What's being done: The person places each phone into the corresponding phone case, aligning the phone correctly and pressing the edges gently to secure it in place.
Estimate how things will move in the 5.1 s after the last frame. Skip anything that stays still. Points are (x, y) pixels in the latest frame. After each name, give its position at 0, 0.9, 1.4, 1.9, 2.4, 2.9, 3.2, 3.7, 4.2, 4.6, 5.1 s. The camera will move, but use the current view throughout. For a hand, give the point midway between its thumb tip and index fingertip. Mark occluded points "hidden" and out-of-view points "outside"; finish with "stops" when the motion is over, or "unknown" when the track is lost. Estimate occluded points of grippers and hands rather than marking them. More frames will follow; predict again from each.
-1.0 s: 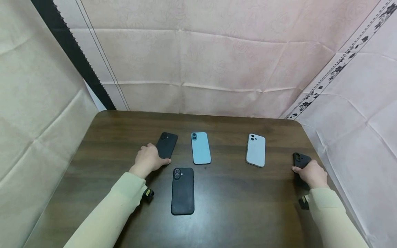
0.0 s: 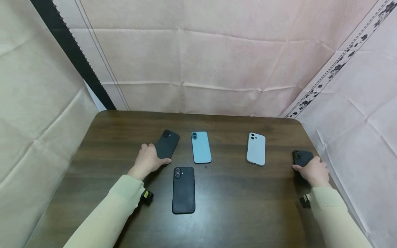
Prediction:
black phone: (166, 146) (165, 148) (165, 149) (167, 149) (169, 150) (175, 152) (177, 153) (178, 154) (180, 154) (182, 155) (188, 157)
black phone case: (304, 164) (303, 166) (304, 166) (294, 158) (276, 151) (249, 149) (236, 149) (228, 149) (223, 148) (219, 149) (209, 150)
left hand: (159, 154) (157, 150) (158, 152) (162, 152) (166, 154) (173, 155) (174, 155) (175, 153) (176, 153) (178, 152) (182, 150)
right hand: (304, 164) (312, 159) (312, 156) (304, 147) (286, 141) (257, 139) (243, 139) (234, 138) (229, 138) (225, 137) (215, 139)

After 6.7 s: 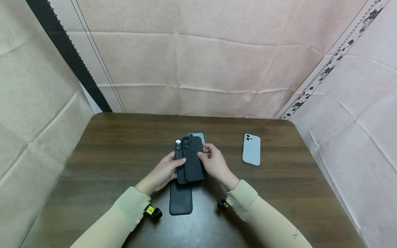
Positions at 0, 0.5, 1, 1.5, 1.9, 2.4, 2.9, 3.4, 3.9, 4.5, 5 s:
black phone: (182, 162) (181, 161) (180, 161) (180, 162) (186, 164) (188, 164) (190, 164) (191, 166) (193, 164) stops
left hand: (185, 155) (185, 157) (185, 158) (185, 159) (186, 161) (185, 159) (186, 161) (188, 164) stops

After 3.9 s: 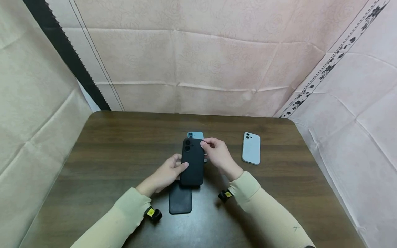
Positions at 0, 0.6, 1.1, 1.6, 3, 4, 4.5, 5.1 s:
black phone: (192, 163) (193, 160) (194, 161) (195, 161) (197, 164) (188, 151) (185, 149) (185, 149)
black phone case: (192, 162) (193, 160) (194, 161) (195, 161) (197, 164) (188, 151) (185, 149) (185, 149)
left hand: (187, 161) (188, 162) (189, 163) (190, 164) (192, 165) (184, 155) (182, 153) (182, 153)
right hand: (199, 143) (201, 140) (199, 141) (198, 142) (196, 140) (195, 149) (192, 152) (193, 153)

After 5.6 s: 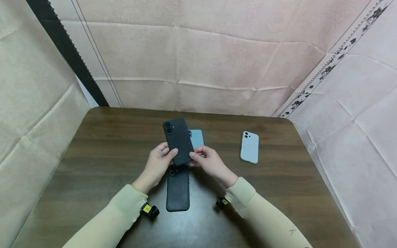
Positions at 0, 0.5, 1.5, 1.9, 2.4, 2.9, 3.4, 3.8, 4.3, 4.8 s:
black phone: (179, 141) (180, 142) (179, 140) (178, 140) (179, 139) (182, 139) (183, 140) (179, 139) (175, 145) (174, 149)
black phone case: (179, 141) (180, 142) (179, 140) (178, 140) (179, 139) (182, 139) (183, 140) (179, 139) (175, 145) (174, 149)
left hand: (176, 146) (179, 149) (179, 150) (178, 151) (179, 151) (180, 155) (181, 156) (178, 152) (172, 143) (157, 133)
right hand: (189, 155) (190, 155) (189, 155) (188, 157) (188, 155) (188, 149) (189, 150) (187, 156) (186, 161) (186, 163)

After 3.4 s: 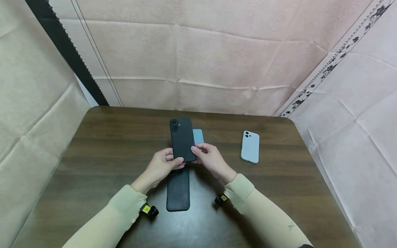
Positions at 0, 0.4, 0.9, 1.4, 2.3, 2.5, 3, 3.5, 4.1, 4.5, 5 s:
black phone: (183, 140) (180, 139) (175, 145) (174, 149) (173, 148) (172, 147) (173, 149) (177, 140) (177, 144) (178, 148) (180, 149)
black phone case: (183, 140) (180, 139) (175, 145) (174, 149) (173, 148) (172, 147) (173, 149) (177, 140) (177, 144) (178, 148) (180, 149)
left hand: (181, 156) (178, 151) (172, 143) (157, 132) (156, 131) (155, 131) (157, 132) (169, 138) (168, 140) (169, 142) (171, 144)
right hand: (189, 150) (188, 156) (186, 161) (186, 163) (186, 161) (186, 160) (186, 160) (190, 151) (185, 156) stops

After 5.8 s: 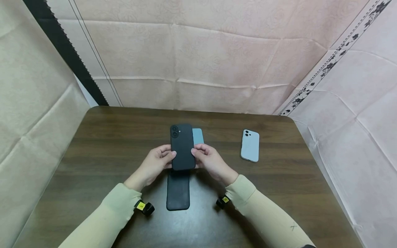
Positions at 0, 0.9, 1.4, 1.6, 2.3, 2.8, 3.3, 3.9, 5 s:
black phone: (182, 147) (183, 152) (187, 156) (187, 158) (191, 153) (190, 153) (187, 158) (185, 161) (194, 167)
black phone case: (182, 147) (183, 152) (187, 156) (187, 158) (191, 153) (190, 153) (187, 158) (185, 161) (194, 167)
left hand: (175, 149) (176, 154) (180, 158) (181, 159) (185, 163) (183, 161) (179, 152) (179, 151) (187, 158)
right hand: (189, 150) (192, 144) (194, 135) (195, 137) (200, 133) (199, 133) (195, 137) (192, 141) (199, 157)

